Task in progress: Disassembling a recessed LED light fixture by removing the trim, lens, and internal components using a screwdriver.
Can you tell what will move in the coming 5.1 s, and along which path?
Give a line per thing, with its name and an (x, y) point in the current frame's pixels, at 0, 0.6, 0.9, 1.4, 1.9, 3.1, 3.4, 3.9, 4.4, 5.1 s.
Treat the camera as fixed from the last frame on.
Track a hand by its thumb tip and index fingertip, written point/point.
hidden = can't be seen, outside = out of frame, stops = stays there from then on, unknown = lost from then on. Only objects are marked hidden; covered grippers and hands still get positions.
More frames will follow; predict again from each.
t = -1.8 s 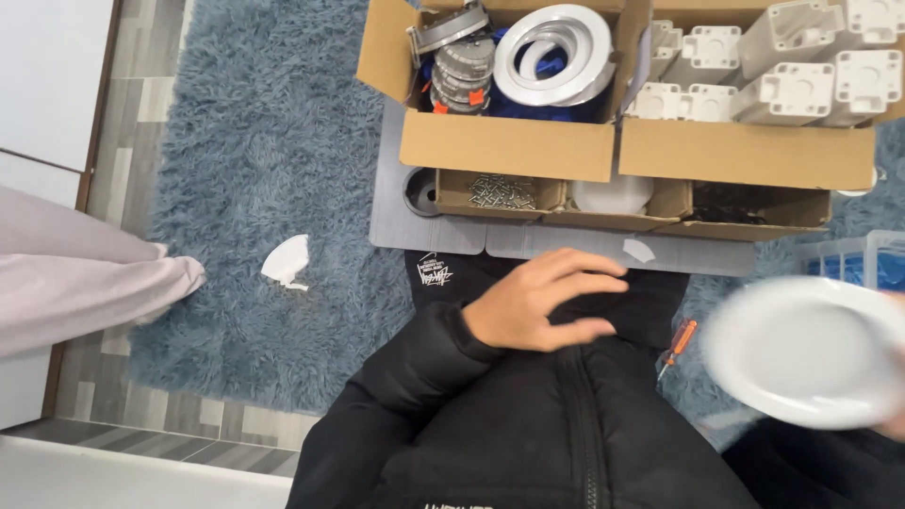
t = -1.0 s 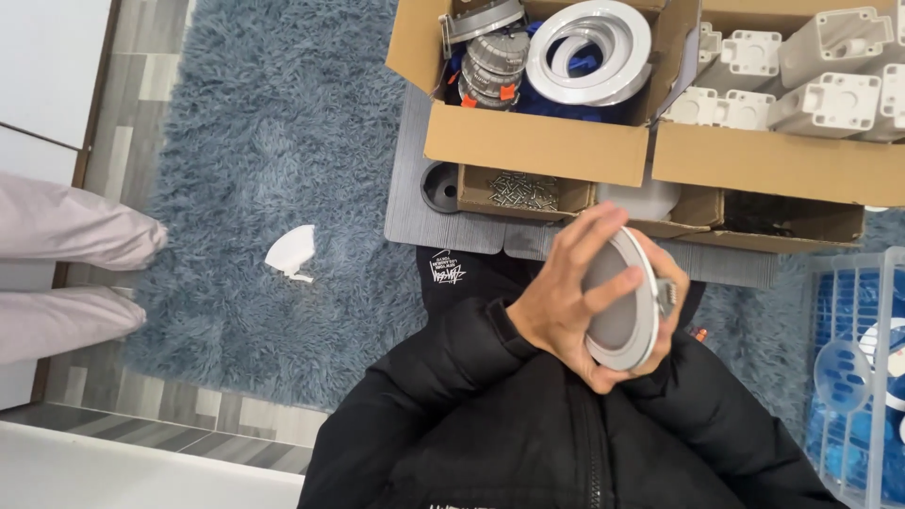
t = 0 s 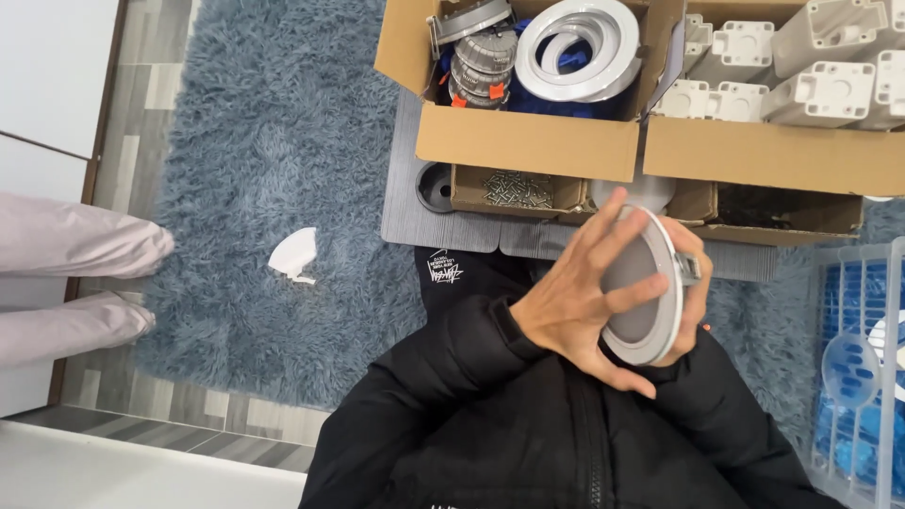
white trim ring: (641, 286) (627, 270) (634, 270) (635, 267) (631, 256) (641, 260) (643, 261) (640, 243) (655, 258) (680, 245)
frosted round diffuser lens: (632, 286) (620, 271) (626, 271) (627, 269) (625, 259) (633, 265) (634, 263) (634, 247) (647, 262) (671, 248)
gray metal LED housing with wire: (682, 273) (662, 270) (675, 265) (681, 255) (668, 253) (681, 232) (687, 231) (685, 244) (703, 222) hidden
left hand: (647, 390)/(661, 276) (651, 332)/(644, 214) (653, 357)/(651, 234) (649, 357)/(650, 228) (660, 338)/(648, 200) (663, 360)/(665, 218) (667, 350)/(670, 222) (663, 316)/(663, 187) (662, 353)/(677, 231) (695, 329)/(697, 198)
right hand: (673, 316)/(668, 245) (656, 317)/(664, 238) (670, 303)/(662, 231) (656, 278)/(662, 228) (663, 261)/(661, 215) (674, 294)/(663, 218) (663, 294)/(654, 214) (657, 299)/(673, 205) (688, 247)/(676, 194) (689, 255)/(695, 205)

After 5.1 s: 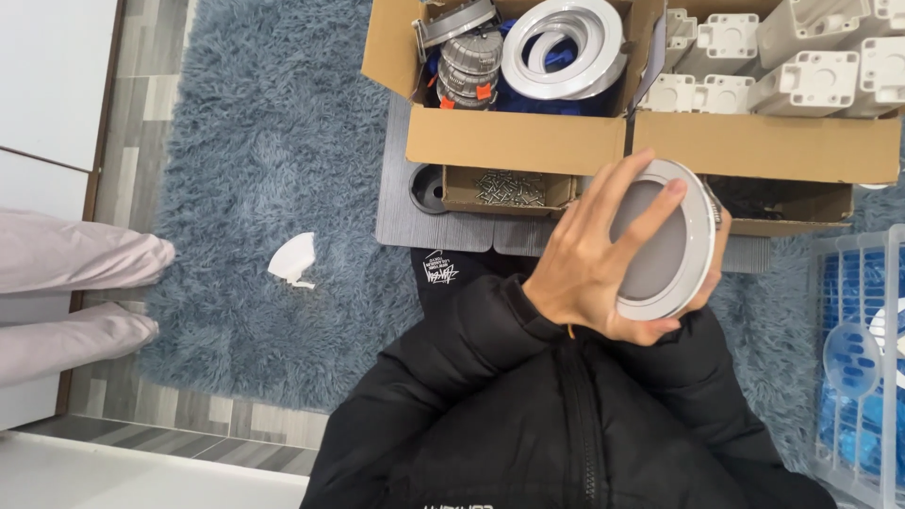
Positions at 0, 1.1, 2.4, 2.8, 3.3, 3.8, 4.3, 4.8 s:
white trim ring: (662, 240) (656, 240) (574, 232) (528, 256) (560, 273) (537, 260) (551, 264) (587, 260)
frosted round diffuser lens: (653, 243) (647, 244) (574, 233) (525, 256) (570, 278) (659, 252) (619, 198) (619, 198)
gray metal LED housing with wire: hidden hidden (657, 266) (623, 333) (621, 322) stops
left hand: (678, 324)/(674, 193) (669, 325)/(684, 213) (518, 213)/(591, 186) (486, 236)/(523, 214) (539, 262)/(556, 248) (521, 256)/(540, 237) (525, 271)/(544, 260) (499, 255)/(526, 226)
right hand: (672, 250)/(679, 200) (703, 274)/(698, 201) (651, 304)/(690, 213) (614, 349)/(611, 299) (626, 321)/(624, 295) (710, 256)/(712, 254) (617, 274)/(617, 234) (636, 268)/(648, 264)

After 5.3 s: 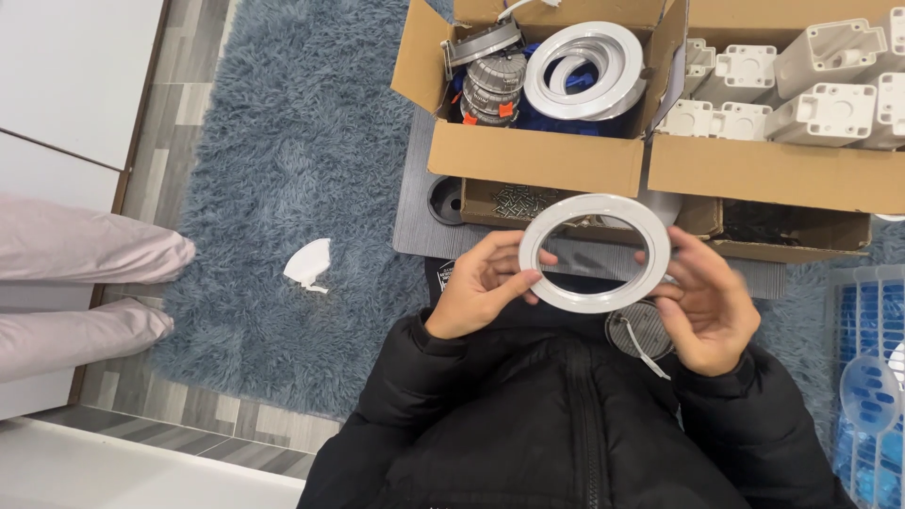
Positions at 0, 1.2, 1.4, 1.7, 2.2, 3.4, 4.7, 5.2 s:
white trim ring: (594, 253) (598, 289) (597, 283) (598, 280) (594, 291) (602, 263) hidden (578, 72)
left hand: (537, 276)/(538, 239) (535, 282)/(533, 277) (533, 282)/(533, 273) (536, 283)/(535, 272) (534, 278)/(532, 276) (548, 287)/(551, 263) (567, 136)/(558, 108) (624, 361)/(662, 317)
right hand: (657, 296)/(687, 252) (651, 300)/(667, 289) (649, 300)/(664, 286) (646, 297)/(666, 286) (653, 302)/(663, 291) (647, 300)/(663, 281) (707, 342)/(704, 322) (692, 355)/(719, 357)

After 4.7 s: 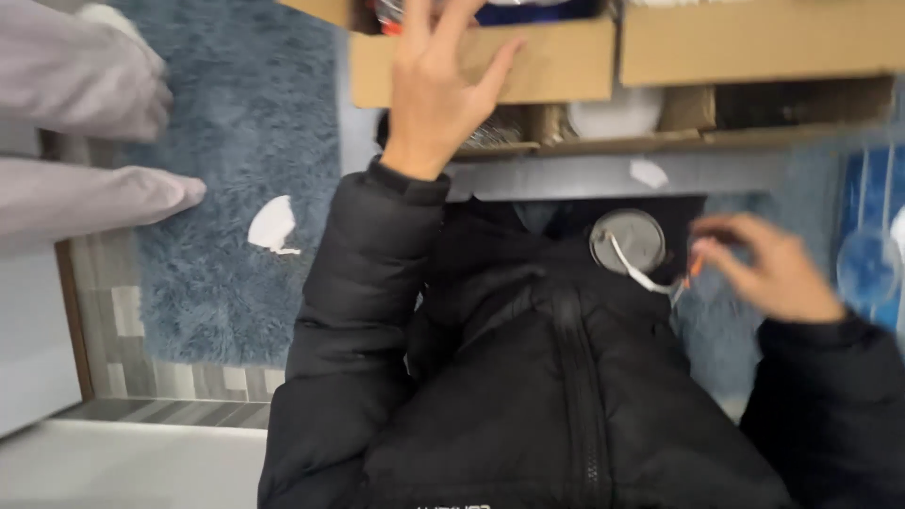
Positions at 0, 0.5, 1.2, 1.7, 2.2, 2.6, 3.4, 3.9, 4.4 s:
gray metal LED housing with wire: (628, 242) (638, 247) (638, 237) (633, 253) (500, 197) (503, 208) (501, 208) (507, 207) (512, 209)
orange-handled screwdriver: (692, 273) (689, 275) (764, 230) (755, 218) (757, 218) (762, 218) (739, 214) (722, 236) (727, 223)
left hand: (517, 33)/outside (616, 282)/(654, 231) (642, 281)/(660, 220) (637, 255)/(677, 220) (432, 184)/(526, 137) (438, 198)/(528, 144) (438, 207)/(520, 142) (459, 204)/(524, 139) (466, 208)/(531, 145)
right hand: (703, 251)/(701, 229) (689, 256)/(717, 252) (786, 218)/(811, 184) (757, 227)/(785, 192) unknown

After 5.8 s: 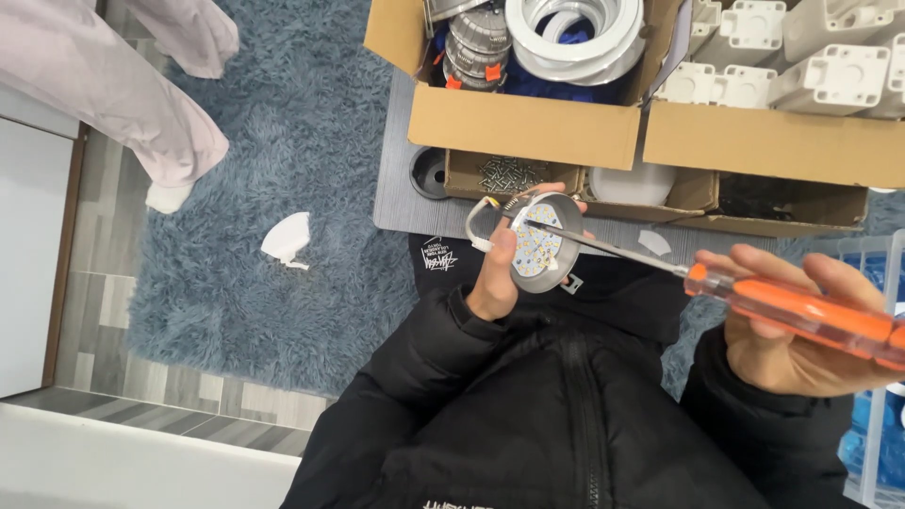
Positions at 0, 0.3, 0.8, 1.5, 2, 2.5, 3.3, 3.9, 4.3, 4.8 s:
gray metal LED housing with wire: (543, 242) (551, 245) (546, 244) (551, 245) (551, 244) (537, 234) (538, 234) (538, 237) (522, 229) (523, 228)
orange-handled screwdriver: (714, 281) (722, 283) (720, 277) (732, 260) (737, 259) (707, 275) (705, 309) (709, 297) (723, 270) (715, 270)
left hand: (510, 233)/(562, 192) (522, 236)/(569, 195) (516, 236)/(567, 192) (522, 238)/(570, 194) (512, 240)/(570, 194) (486, 224)/(551, 179) (497, 224)/(550, 184) (493, 223)/(550, 185) (468, 219)/(533, 176) (470, 221)/(534, 178)
right hand: (803, 321)/(856, 320) (809, 323)/(861, 315) (767, 305)/(887, 288) (791, 279)/outside (798, 284)/(828, 264) (777, 303)/(827, 266) (746, 337)/(742, 294) (731, 317)/(892, 337) (785, 287)/(833, 263) (766, 278)/(820, 262)

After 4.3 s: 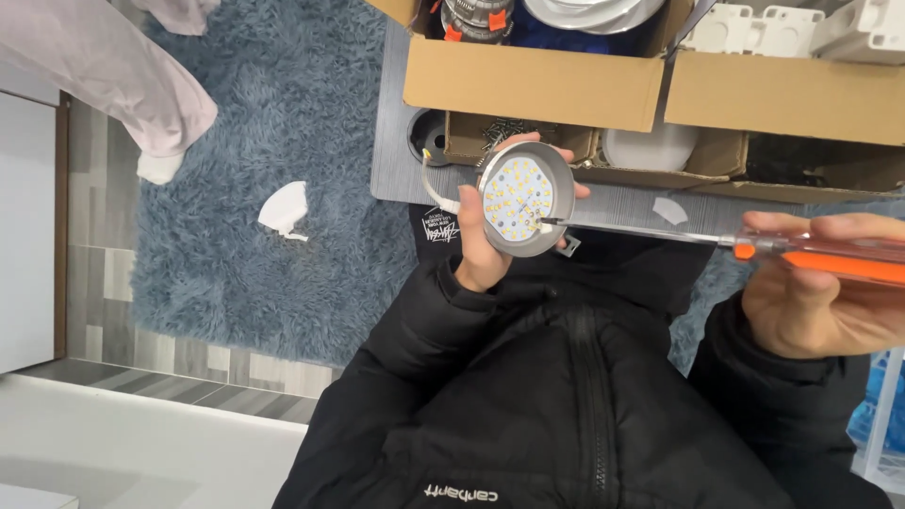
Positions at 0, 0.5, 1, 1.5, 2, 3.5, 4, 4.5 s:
gray metal LED housing with wire: (526, 199) (527, 199) (528, 200) (519, 200) (519, 202) (560, 216) (522, 135) outside
orange-handled screwdriver: (747, 245) (738, 245) (744, 249) (735, 247) (742, 224) (774, 222) (804, 254) (598, 264)
left hand: (467, 190)/(539, 141) (469, 192)/(540, 143) (478, 195)/(539, 141) (479, 206)/(524, 141) (474, 207)/(527, 142) (532, 212)/(579, 158) (529, 180)/(510, 58) outside
right hand: (817, 263)/(875, 237) (796, 253)/(860, 236) (781, 261)/outside (770, 262)/outside (795, 233)/outside (842, 238)/(888, 211) (803, 262)/(802, 235) (592, 277)/(587, 243)

